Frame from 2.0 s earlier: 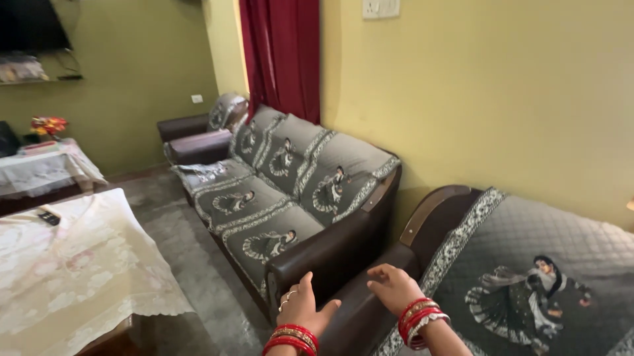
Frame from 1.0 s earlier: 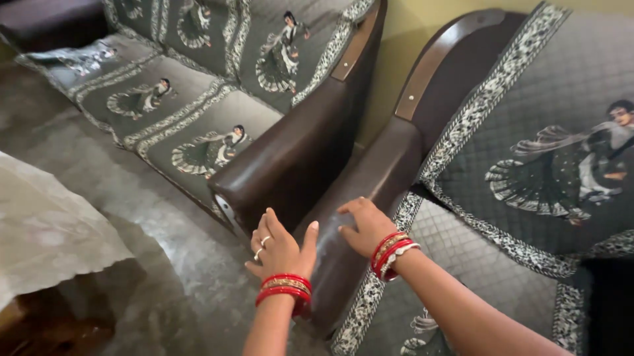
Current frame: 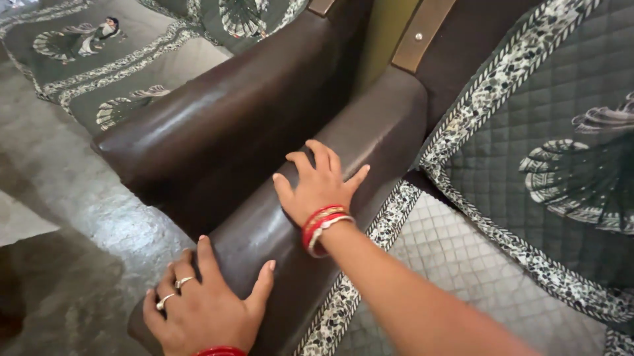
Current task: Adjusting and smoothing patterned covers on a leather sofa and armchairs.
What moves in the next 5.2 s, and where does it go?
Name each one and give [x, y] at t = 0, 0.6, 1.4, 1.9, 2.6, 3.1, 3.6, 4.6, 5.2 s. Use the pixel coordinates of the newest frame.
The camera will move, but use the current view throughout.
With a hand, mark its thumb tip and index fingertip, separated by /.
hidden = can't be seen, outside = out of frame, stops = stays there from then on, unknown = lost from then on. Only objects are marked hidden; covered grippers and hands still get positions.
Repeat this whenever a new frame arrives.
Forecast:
brown leather armchair with patterned cover: [456, 208] [445, 221] [446, 216] [449, 215] [441, 225] [443, 225] [441, 211] [438, 189] [447, 184]
left hand: [267, 261]/[200, 241] [254, 256]/[190, 240] [212, 265]/[170, 240] [195, 259]/[170, 242] [216, 251]/[214, 219] [222, 231]/[221, 203] [226, 198]/[223, 174] [178, 195]/[179, 186] [178, 198]/[183, 188]
right hand: [273, 182]/[287, 160] [264, 194]/[258, 180] [259, 192]/[260, 176] [259, 190]/[258, 172] [237, 196]/[249, 175] [242, 182]/[254, 164] [250, 159]/[261, 144] [272, 150]/[264, 138] [269, 153]/[263, 138]

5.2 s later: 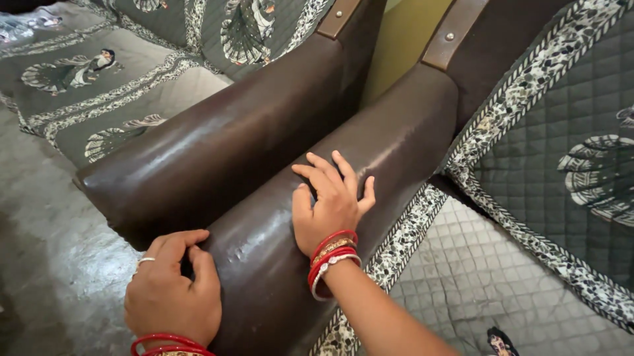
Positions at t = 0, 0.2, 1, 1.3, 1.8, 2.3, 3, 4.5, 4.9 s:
brown leather armchair with patterned cover: [475, 213] [476, 216] [486, 217] [472, 205] [472, 205] [472, 205] [472, 205] [450, 236] [469, 248]
three-seat leather sofa with patterned cover: [173, 84] [173, 84] [173, 84] [173, 84] [173, 84] [167, 62] [157, 59] [131, 79] [131, 79]
left hand: [195, 247]/[200, 235] [192, 249]/[196, 237] [198, 277]/[200, 258] [205, 268]/[166, 222] [156, 165]/[105, 138] [158, 146]/[124, 148] [159, 131]/[133, 148] [177, 257]/[187, 282] [196, 340]/[213, 301]
right hand: [303, 188]/[295, 171] [301, 188]/[293, 171] [311, 208]/[298, 185] [299, 211]/[294, 193] [173, 150]/[182, 99] [175, 130]/[193, 115] [178, 121]/[202, 96] [185, 267]/[223, 251] [197, 316]/[239, 294]

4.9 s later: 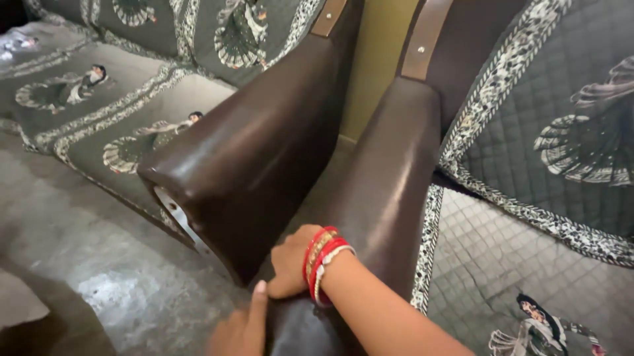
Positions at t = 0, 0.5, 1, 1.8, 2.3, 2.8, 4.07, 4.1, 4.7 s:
brown leather armchair with patterned cover: [485, 208] [487, 221] [449, 160] stops
three-seat leather sofa with patterned cover: [168, 94] [168, 94] [168, 94] [174, 85] [184, 78] [169, 84] [169, 51] [169, 48] [168, 44]
left hand: [253, 321]/[263, 286] [209, 235]/[165, 186] [220, 188]/[164, 154] [192, 147]/[176, 168] [200, 151]/[179, 170] [213, 136]/[184, 156] [221, 109]/[200, 133] [220, 109]/[201, 133] [229, 109]/[204, 131]
right hand: [271, 287]/[297, 268] [265, 271]/[276, 263] [237, 192]/[239, 170] [222, 133]/[229, 114] [208, 130]/[225, 127] [204, 104]/[232, 123] [222, 105]/[289, 106] [222, 105]/[288, 105] [224, 98]/[297, 108]

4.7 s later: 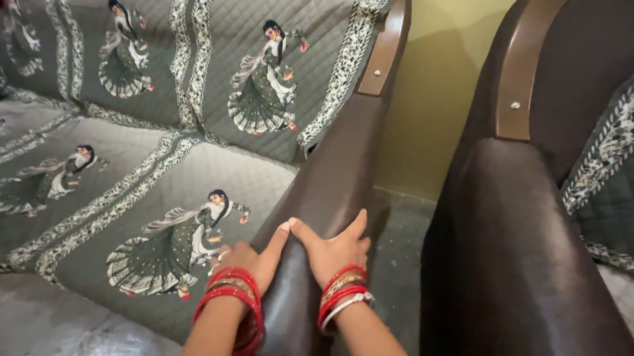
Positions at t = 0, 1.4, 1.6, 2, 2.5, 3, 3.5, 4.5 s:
three-seat leather sofa with patterned cover: [183, 153] [163, 173] [162, 177] [175, 181] [182, 183] [201, 193] [243, 232] [241, 305]
left hand: [287, 227]/[240, 251] [305, 223]/[253, 238] [308, 242]/[255, 257] [312, 268]/[254, 279] [308, 271]/[254, 276] [307, 300]/[264, 296] outside outside
right hand: [291, 223]/[372, 211] [328, 216]/[340, 244] [333, 233]/[347, 254] [336, 256]/[346, 265] [334, 261]/[350, 263] [342, 282]/[383, 278] [340, 330]/[327, 286] outside/[327, 326]

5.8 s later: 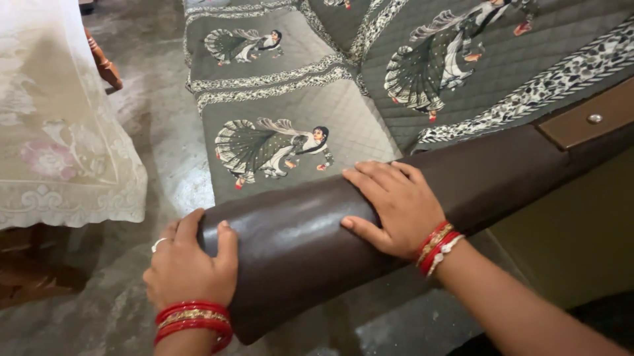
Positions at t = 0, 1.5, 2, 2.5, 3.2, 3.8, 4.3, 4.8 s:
three-seat leather sofa with patterned cover: [342, 109] [284, 55] [282, 52] [280, 47] [276, 37] [272, 36] [274, 37] [279, 45]
left hand: [225, 225]/[198, 211] [249, 172]/[252, 150] [259, 163]/[255, 138] [283, 167]/[272, 137] [287, 166]/[295, 135] [287, 151]/[295, 127] [284, 165]/[292, 137] [287, 167]/[295, 139]
right hand: [342, 224]/[345, 172] [324, 147]/[332, 136] [320, 145]/[335, 131] [325, 136]/[351, 128] [329, 128]/[349, 116] [333, 123]/[351, 112] [328, 131]/[347, 120] [328, 132]/[346, 123]

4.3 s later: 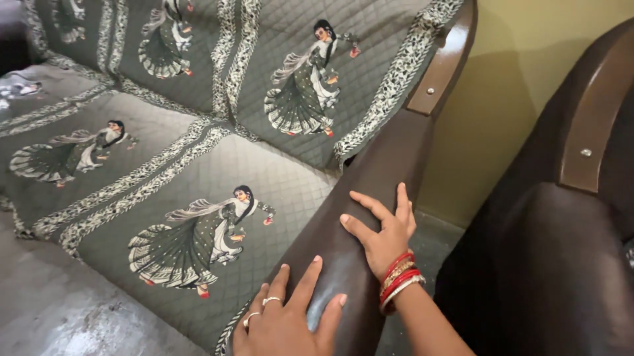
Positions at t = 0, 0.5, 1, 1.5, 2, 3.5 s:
three-seat leather sofa with patterned cover: [218, 143] [229, 151] [223, 161] [223, 162] [218, 143] hidden
left hand: [338, 304]/[314, 256] [336, 300]/[314, 255] [327, 286]/[303, 246] [322, 279]/[297, 244] [303, 297]/[277, 259] unknown
right hand: [343, 221]/[354, 196] [340, 222]/[351, 199] [330, 216]/[339, 194] [329, 212]/[337, 191] [330, 211]/[337, 187] outside/[499, 271]

